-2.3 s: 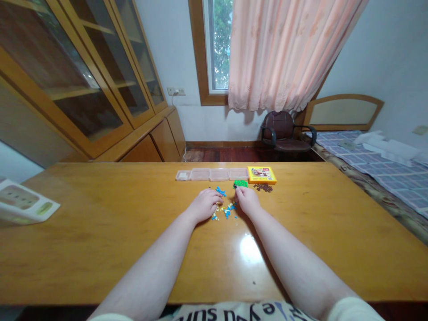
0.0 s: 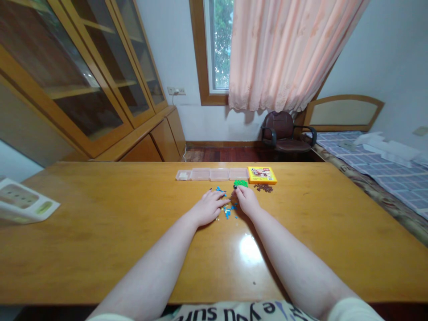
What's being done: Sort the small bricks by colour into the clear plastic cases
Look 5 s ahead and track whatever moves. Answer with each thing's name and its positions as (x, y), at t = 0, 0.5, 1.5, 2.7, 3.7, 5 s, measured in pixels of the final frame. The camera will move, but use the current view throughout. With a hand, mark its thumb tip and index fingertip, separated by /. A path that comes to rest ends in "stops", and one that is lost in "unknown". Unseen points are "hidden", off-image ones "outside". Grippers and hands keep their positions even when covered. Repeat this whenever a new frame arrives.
right hand: (236, 189)/(234, 196) (230, 194)/(229, 202) (232, 193)/(231, 201) (228, 197)/(228, 207) (228, 194)/(229, 202) (229, 197)/(228, 208)

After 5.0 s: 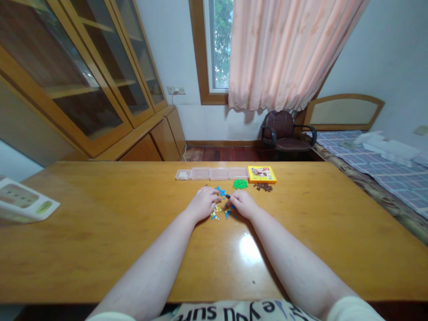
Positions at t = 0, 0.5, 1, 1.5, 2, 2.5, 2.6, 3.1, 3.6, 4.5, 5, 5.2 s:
right hand: (228, 197)/(228, 207) (229, 194)/(227, 202) (228, 196)/(226, 203) (230, 193)/(233, 206) (230, 191)/(231, 202) (232, 190)/(230, 199) (232, 189)/(231, 200) (233, 188)/(233, 201) (232, 193)/(231, 203) (230, 195)/(229, 205) (227, 199)/(227, 208) (226, 200)/(226, 208)

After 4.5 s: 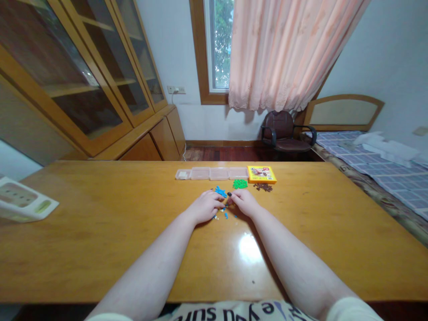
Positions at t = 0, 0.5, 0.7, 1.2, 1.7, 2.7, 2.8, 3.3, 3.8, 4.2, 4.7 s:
left hand: (218, 208)/(226, 210) (216, 205)/(222, 208) (216, 204)/(220, 208) (217, 207)/(220, 211) (215, 203)/(217, 208) (213, 202)/(218, 206) (213, 202)/(218, 205) (214, 203)/(221, 205) (213, 202)/(221, 204) (211, 202)/(217, 206) (217, 212)/(226, 215)
right hand: (230, 195)/(229, 205) (226, 199)/(227, 208) (226, 200)/(226, 208) (223, 206)/(225, 213) (223, 205)/(227, 212) (216, 224)/(215, 227) (218, 222)/(220, 227) (224, 203)/(226, 211) (225, 202)/(227, 210) (225, 200)/(227, 208) (231, 192)/(232, 196)

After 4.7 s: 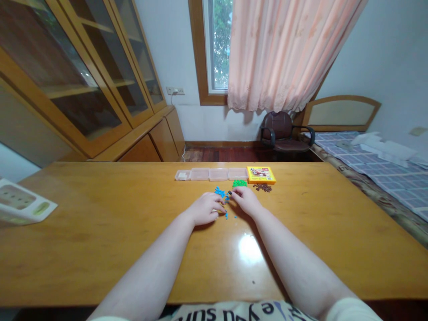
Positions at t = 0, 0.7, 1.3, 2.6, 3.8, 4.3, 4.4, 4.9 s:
left hand: (217, 213)/(226, 215) (215, 208)/(226, 207) (219, 224)/(228, 222) (209, 196)/(214, 194) (215, 208)/(217, 209) (216, 203)/(219, 205) (215, 202)/(220, 202) (212, 203)/(213, 193)
right hand: (231, 193)/(231, 197) (234, 193)/(240, 203) (239, 224)/(234, 216) (231, 201)/(227, 194) (222, 210)/(226, 200) (220, 210)/(222, 195) (220, 209)/(221, 194) (217, 216)/(218, 199)

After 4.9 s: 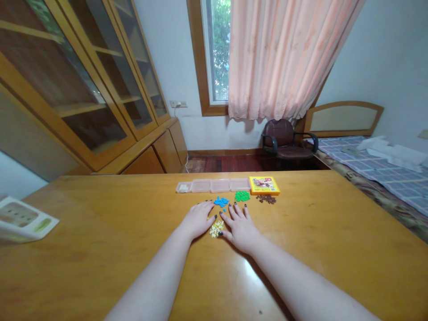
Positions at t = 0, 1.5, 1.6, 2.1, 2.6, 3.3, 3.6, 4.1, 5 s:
small pale yellow bricks: (216, 229) (216, 229) (216, 229) (216, 229) (222, 229) (208, 222) (203, 219) (195, 214) (196, 210)
left hand: (214, 216)/(215, 205) (215, 209)/(215, 199) (215, 209)/(215, 199) (215, 212)/(208, 200) (237, 233)/(235, 212) (209, 218)/(215, 206) (209, 216)/(211, 200) (226, 230)/(222, 210) (192, 204)/(198, 195)
right hand: (220, 231)/(221, 213) (216, 220)/(222, 204) (215, 217)/(223, 201) (227, 206)/(231, 193) (246, 196)/(237, 193) (241, 198)/(232, 202) (242, 196)/(234, 202) (244, 195)/(235, 201) (240, 198)/(233, 204)

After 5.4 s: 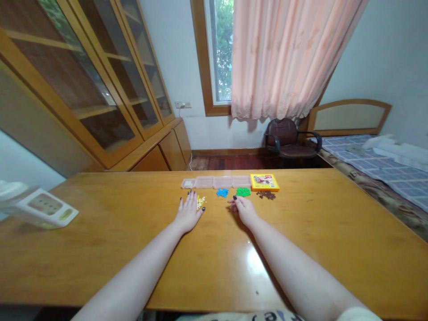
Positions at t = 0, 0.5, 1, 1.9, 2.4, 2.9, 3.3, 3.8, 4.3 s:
long bright yellow brick: (199, 197) (199, 195) (198, 195) (184, 197) stops
left hand: (203, 209)/(197, 194) (193, 193)/(194, 186) (191, 199)/(197, 190) (192, 211)/(198, 202) (191, 209)/(197, 201) (191, 212)/(195, 208) (195, 214)/(203, 210) (193, 217)/(193, 214) (191, 212)/(192, 202)
right hand: (234, 198)/(229, 204) (208, 215)/(213, 220) (207, 204)/(207, 205) (211, 205)/(207, 203) (213, 204)/(212, 206) (206, 213)/(202, 212) (210, 209)/(205, 209) (207, 213)/(203, 213) (209, 209)/(204, 207)

